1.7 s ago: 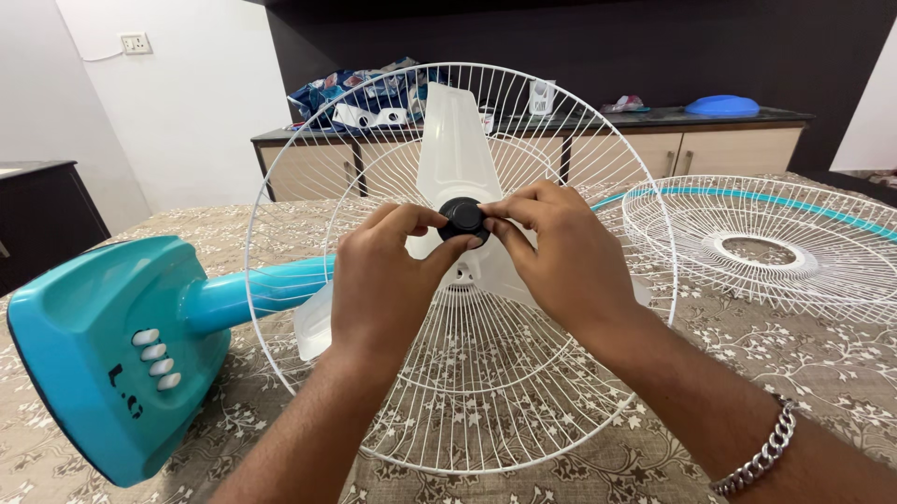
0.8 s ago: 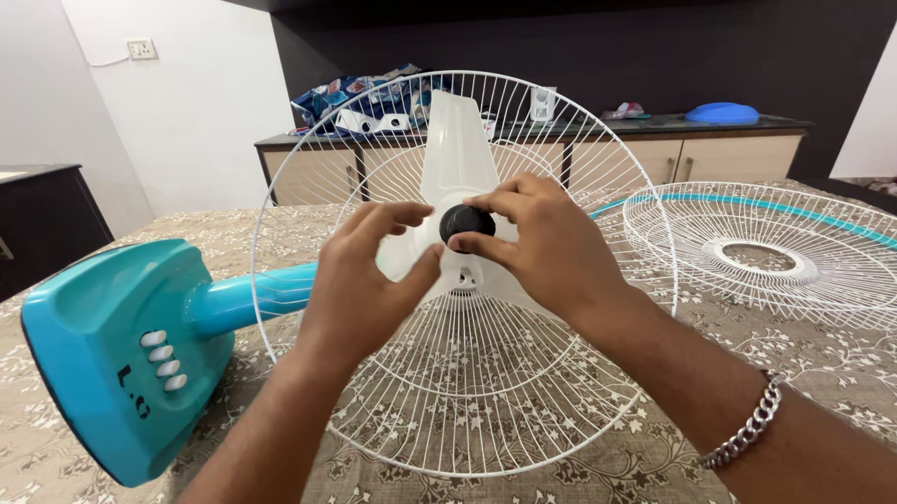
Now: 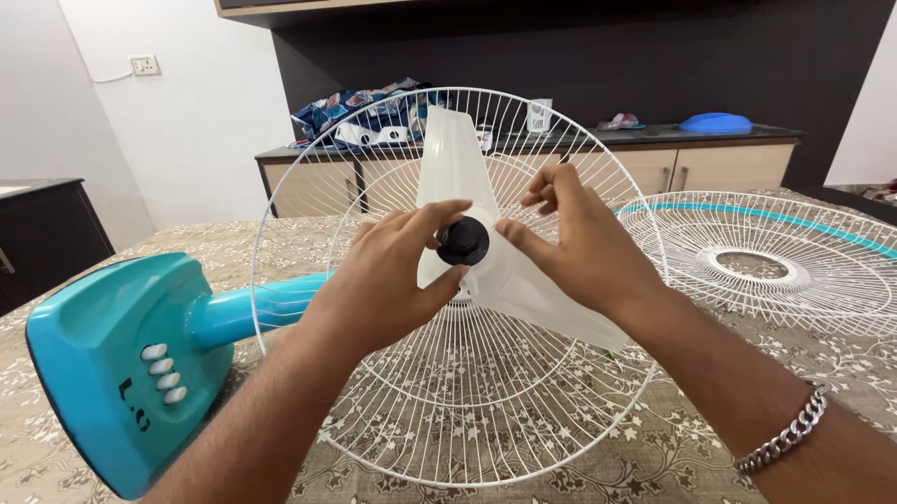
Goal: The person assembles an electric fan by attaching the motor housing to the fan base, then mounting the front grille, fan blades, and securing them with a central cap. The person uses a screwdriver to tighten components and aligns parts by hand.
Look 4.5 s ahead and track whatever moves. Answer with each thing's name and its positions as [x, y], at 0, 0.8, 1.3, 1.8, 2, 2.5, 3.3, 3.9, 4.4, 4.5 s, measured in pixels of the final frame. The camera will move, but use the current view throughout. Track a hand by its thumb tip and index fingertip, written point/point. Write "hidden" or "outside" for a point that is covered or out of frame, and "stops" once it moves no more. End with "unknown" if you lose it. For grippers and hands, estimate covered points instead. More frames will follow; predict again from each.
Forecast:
white three-blade fan rotor: [474, 214] [467, 211] [493, 249] [484, 259] stops
left hand: [459, 273]/[466, 210] [445, 254]/[433, 207] [477, 266]/[480, 207] [440, 267]/[419, 250] [445, 260]/[468, 201] [467, 253]/[468, 218] [467, 265]/[481, 228] [488, 260]/[459, 230] [462, 266]/[476, 216] [466, 267]/[480, 219]
right hand: [499, 229]/[535, 191] [507, 230]/[530, 221] [495, 212]/[530, 211] [497, 227]/[541, 257] [510, 202]/[525, 195] [520, 210]/[531, 209] [518, 212]/[524, 195] [469, 313]/[475, 323] [515, 233]/[522, 237] [534, 222]/[539, 219]

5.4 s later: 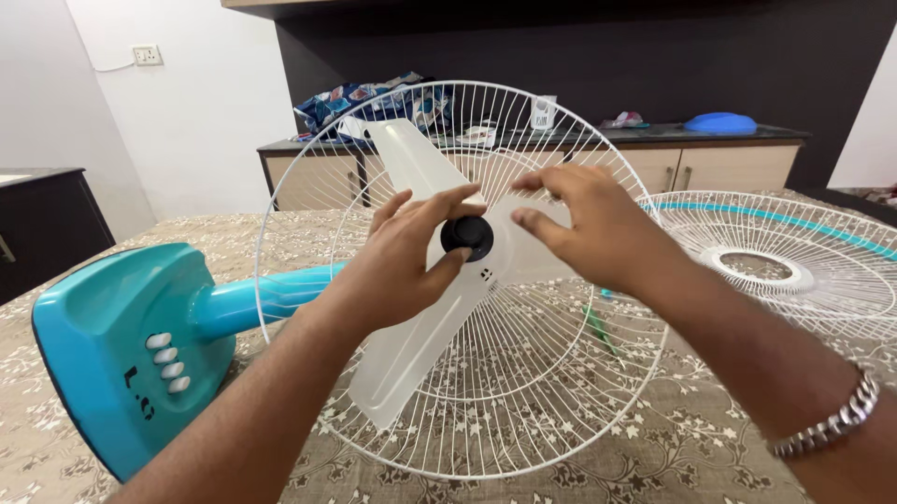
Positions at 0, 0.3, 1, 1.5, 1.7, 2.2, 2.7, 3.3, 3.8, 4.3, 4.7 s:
black blade cap: [467, 237] [463, 240] [466, 238] [467, 240] [468, 238] [471, 238] [471, 239] [465, 237] [464, 235] [426, 206] [384, 203]
white three-blade fan rotor: [495, 253] [494, 260] [495, 255] [495, 255] [496, 255] [499, 255] [496, 257] [480, 265] [479, 263] [441, 233] [399, 228]
teal fan body with rear grille: [307, 286] [307, 286] [307, 286] [307, 286] [307, 286] [307, 286] [307, 286] [307, 286] [340, 281] [325, 258] [298, 251]
left hand: [468, 259]/[475, 188] [486, 259]/[473, 218] [476, 255]/[473, 193] [470, 251]/[481, 210] [474, 251]/[479, 220] [479, 249]/[472, 224] [477, 249]/[466, 223] [419, 219]/[378, 177] [275, 243]/[281, 232] [251, 214]/[258, 196] [226, 209]/[232, 193]
right hand: [512, 219]/[515, 203] [542, 238]/[543, 240] [519, 213]/[517, 190] [533, 212]/[535, 185] [542, 220]/[546, 190] [549, 249]/[565, 228] [517, 314]/[559, 285] [585, 255]/[626, 232] [667, 270]/[623, 280] [609, 247]/[575, 250] [552, 242]/[528, 243]

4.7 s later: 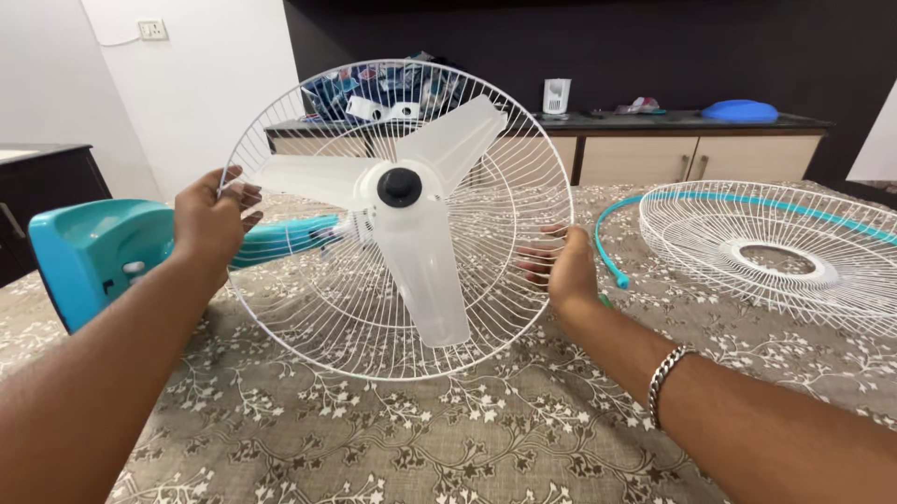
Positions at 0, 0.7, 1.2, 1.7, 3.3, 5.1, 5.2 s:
black blade cap: [399, 186] [398, 197] [393, 195] [366, 192] [187, 222] stops
white three-blade fan rotor: [413, 213] [411, 222] [407, 221] [382, 217] [200, 248] stops
teal fan body with rear grille: [311, 234] [310, 238] [307, 239] [286, 236] [137, 255] stops
white front wire grille: [775, 259] [775, 259] [789, 255] [777, 212] [521, 225] [736, 246] [736, 246]
left hand: [239, 188]/[244, 172] [239, 271]/[240, 278] [237, 296]/[277, 289] [210, 296]/[248, 288] unknown
right hand: [571, 232]/[546, 231] [683, 281]/[707, 251] [749, 318]/[736, 294] [745, 299]/[743, 280] [558, 273]/[546, 257] unknown

